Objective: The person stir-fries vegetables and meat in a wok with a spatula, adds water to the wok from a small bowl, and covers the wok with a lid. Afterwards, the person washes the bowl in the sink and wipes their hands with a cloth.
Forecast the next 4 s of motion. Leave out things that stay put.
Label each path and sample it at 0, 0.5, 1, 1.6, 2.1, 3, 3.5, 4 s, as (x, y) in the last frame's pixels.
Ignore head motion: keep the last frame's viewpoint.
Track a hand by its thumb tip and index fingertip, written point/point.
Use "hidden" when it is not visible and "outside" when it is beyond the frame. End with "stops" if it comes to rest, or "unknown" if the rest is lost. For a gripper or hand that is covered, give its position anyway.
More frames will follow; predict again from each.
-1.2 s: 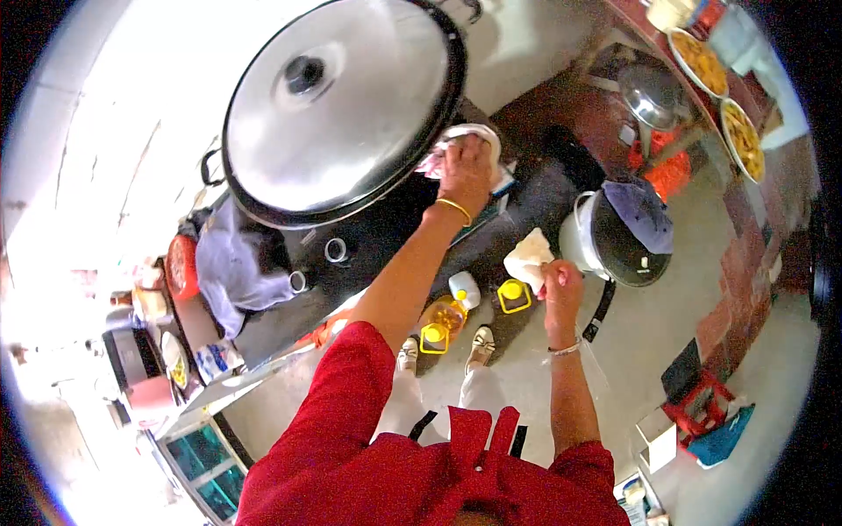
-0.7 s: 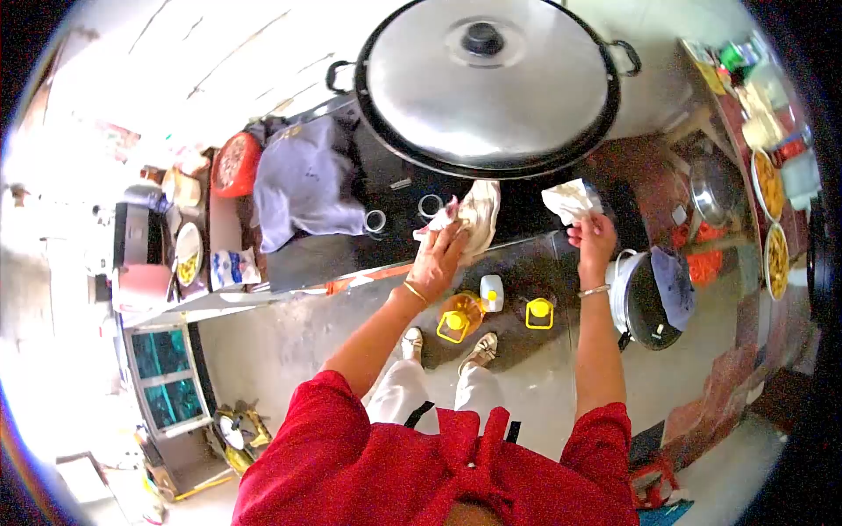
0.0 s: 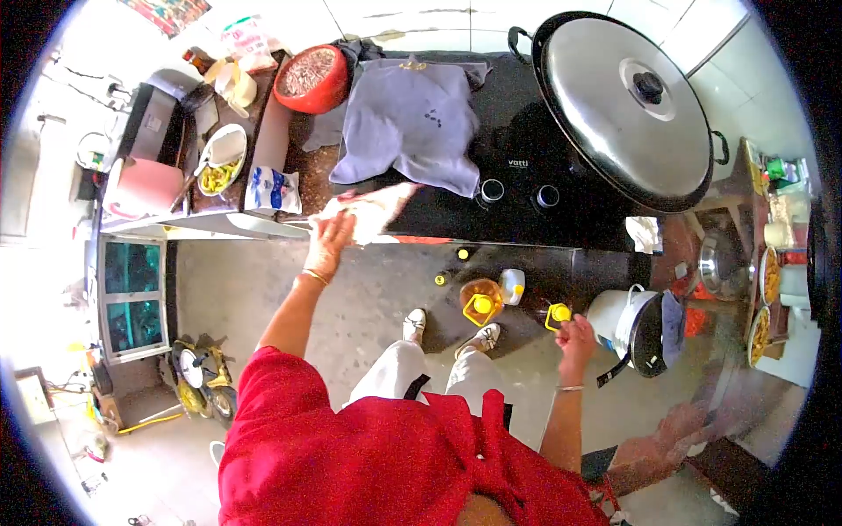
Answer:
pinkish-white wiping cloth: (368, 212) (329, 289) (381, 289) (535, 216) (510, 216) (308, 275) (311, 190) (307, 205)
left hand: (340, 241)/(353, 220) (301, 264)/(327, 254) (331, 251)/(376, 252) (376, 293)/(385, 282) (349, 323)/(353, 318) (313, 416)/(315, 415) (328, 453)/(332, 452) (255, 422)/(257, 422)
right hand: (574, 322)/(578, 316) (491, 301)/(488, 294) (450, 278)/(448, 277) (524, 226)/(537, 206) (506, 230)/(508, 215) (311, 265)/(311, 268) (303, 196)/(310, 180) (302, 224)/(307, 216)

